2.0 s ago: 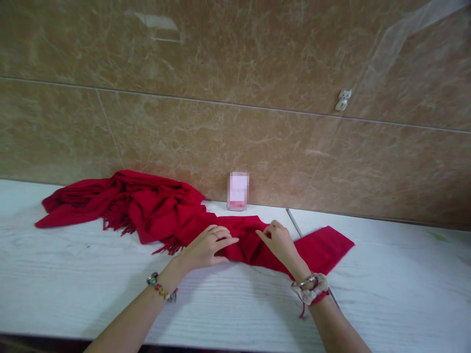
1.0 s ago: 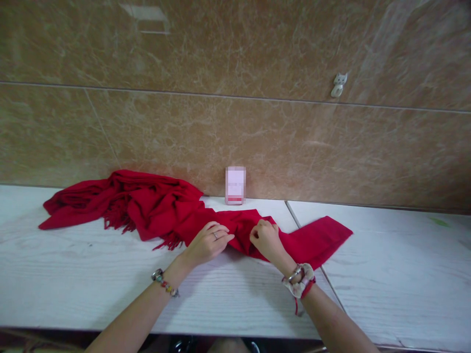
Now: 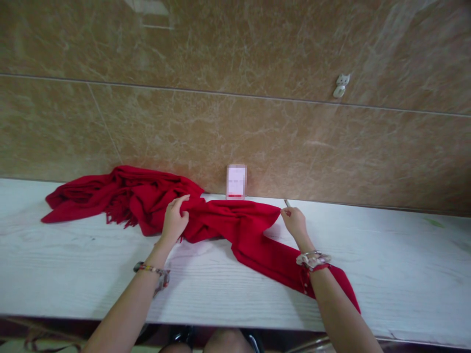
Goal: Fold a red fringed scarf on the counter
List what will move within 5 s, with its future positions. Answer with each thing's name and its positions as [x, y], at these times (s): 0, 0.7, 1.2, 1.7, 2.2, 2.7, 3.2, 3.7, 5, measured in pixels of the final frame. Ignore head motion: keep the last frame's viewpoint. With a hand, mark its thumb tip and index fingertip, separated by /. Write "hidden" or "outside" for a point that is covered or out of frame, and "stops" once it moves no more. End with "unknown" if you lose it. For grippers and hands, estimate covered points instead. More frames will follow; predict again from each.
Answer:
red fringed scarf: [243, 226] [242, 229] [238, 225] [236, 236] [237, 234] [237, 236] [236, 237] [234, 236] [232, 228]
left hand: [185, 211]/[192, 198] [222, 227]/[231, 223] [196, 208]/[201, 203] [186, 214]/[193, 203] [211, 233]/[230, 225] [213, 237]/[229, 218] [213, 228]/[228, 215] [212, 224]/[223, 213] [192, 204]/[193, 201]
right hand: [282, 209]/[279, 214] [252, 230]/[247, 228] [275, 208]/[269, 210] [283, 216]/[276, 217] [264, 234]/[250, 220] [257, 234]/[246, 224] [255, 224]/[251, 226] [254, 244]/[244, 232] [279, 208]/[275, 209]

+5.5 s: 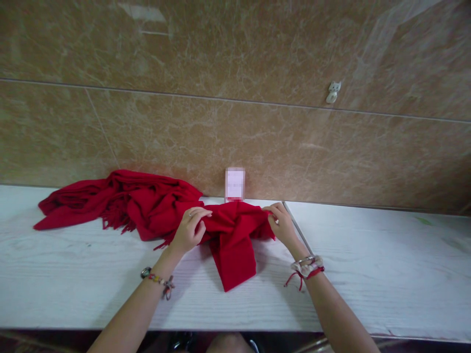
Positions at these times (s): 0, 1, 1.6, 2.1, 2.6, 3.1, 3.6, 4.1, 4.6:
left hand: [203, 220]/[213, 212] [208, 216]/[211, 208] [216, 225]/[220, 216] [206, 215]/[209, 211] [199, 202]/[197, 194] [215, 224]/[220, 212] [212, 221]/[218, 209] [195, 208]/[185, 191] [195, 211]/[191, 194]
right hand: [269, 215]/[260, 212] [269, 211]/[264, 212] [260, 221]/[253, 217] [265, 215]/[261, 218] [277, 207]/[274, 208] [265, 216]/[257, 210] [255, 226]/[252, 227] [274, 209]/[270, 211] [272, 212]/[271, 214]

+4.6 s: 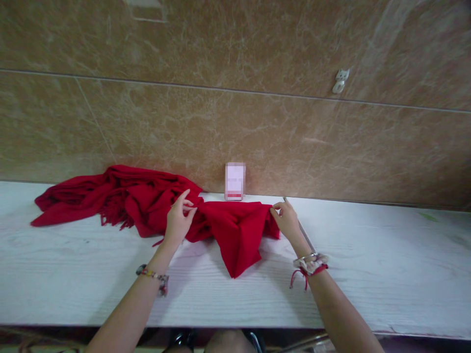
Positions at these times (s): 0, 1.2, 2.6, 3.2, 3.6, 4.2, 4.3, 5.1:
left hand: [194, 207]/[189, 190] [233, 243]/[240, 226] [233, 232]/[234, 210] [219, 219]/[226, 208] [186, 205]/[189, 193] [220, 226]/[227, 211] [219, 225]/[226, 211] [208, 221]/[220, 207]
right hand: [273, 208]/[272, 210] [256, 228]/[247, 219] [264, 211]/[260, 213] [266, 210]/[262, 212] [272, 207]/[269, 208] [257, 221]/[249, 214] [256, 222]/[249, 214] [270, 216]/[258, 212]

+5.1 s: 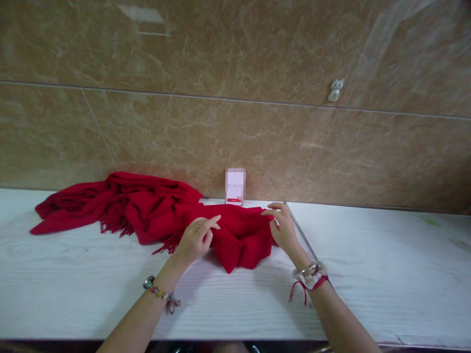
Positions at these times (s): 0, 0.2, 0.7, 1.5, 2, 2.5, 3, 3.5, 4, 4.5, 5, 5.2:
red fringed scarf: [235, 232] [237, 234] [235, 227] [232, 227] [233, 232] [233, 232] [232, 230] [237, 244] [237, 247] [237, 232] [238, 238] [239, 239]
left hand: [209, 227]/[221, 213] [224, 245]/[232, 221] [236, 253]/[244, 228] [204, 218]/[205, 205] [215, 234]/[230, 218] [224, 240]/[233, 217] [214, 227]/[213, 212] [207, 221]/[211, 208] [221, 246]/[224, 213] [191, 211]/[190, 200] [199, 218]/[206, 204] [214, 230]/[218, 207]
right hand: [271, 222]/[259, 218] [254, 241]/[247, 235] [253, 228]/[251, 232] [271, 211]/[269, 216] [260, 225]/[247, 227] [242, 247]/[239, 239] [260, 224]/[257, 229] [261, 220]/[256, 218] [244, 243]/[241, 233] [280, 208]/[277, 211] [275, 214]/[270, 209] [264, 220]/[258, 215]

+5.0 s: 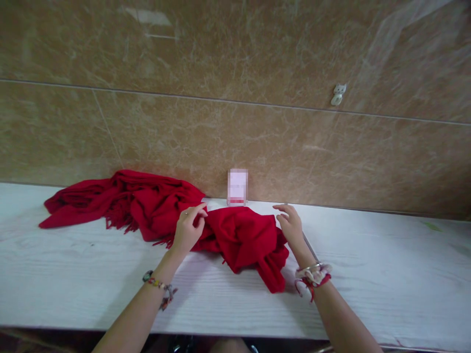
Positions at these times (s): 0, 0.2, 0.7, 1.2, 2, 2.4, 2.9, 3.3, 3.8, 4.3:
left hand: [202, 216]/[209, 203] [217, 229]/[221, 206] [215, 224]/[217, 211] [226, 232]/[225, 212] [218, 223]/[222, 212] [190, 208]/[187, 196] [214, 227]/[222, 210] [218, 226]/[224, 215] [202, 214]/[205, 203] [224, 242]/[230, 219]
right hand: [277, 214]/[272, 210] [266, 220]/[260, 215] [261, 219]/[257, 221] [262, 218]/[259, 220] [263, 220]/[261, 223] [278, 211]/[277, 215] [267, 218]/[262, 217] [256, 233]/[251, 233] [277, 219]/[270, 215] [259, 230]/[253, 222]

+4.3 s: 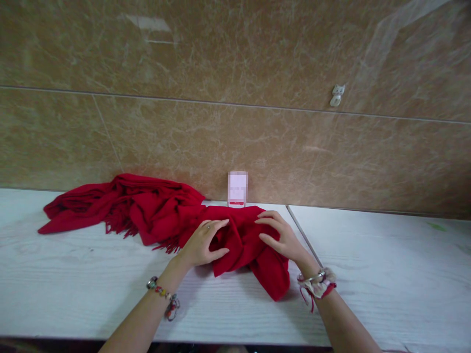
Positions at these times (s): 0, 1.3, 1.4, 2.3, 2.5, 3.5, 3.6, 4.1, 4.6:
red fringed scarf: [240, 241] [238, 236] [239, 236] [237, 233] [236, 232] [239, 246] stops
left hand: [224, 246]/[230, 223] [210, 228]/[222, 217] [221, 238]/[232, 224] [218, 226]/[221, 216] [214, 223]/[216, 214] [222, 240]/[231, 219] [226, 248]/[231, 219] [220, 232]/[229, 221] [227, 234]/[234, 219]
right hand: [260, 234]/[254, 225] [270, 220]/[265, 216] [269, 221]/[265, 220] [257, 229]/[254, 231] [260, 227]/[256, 229] [267, 227]/[260, 224] [257, 240]/[252, 232] [265, 221]/[262, 225] [269, 217]/[267, 221]

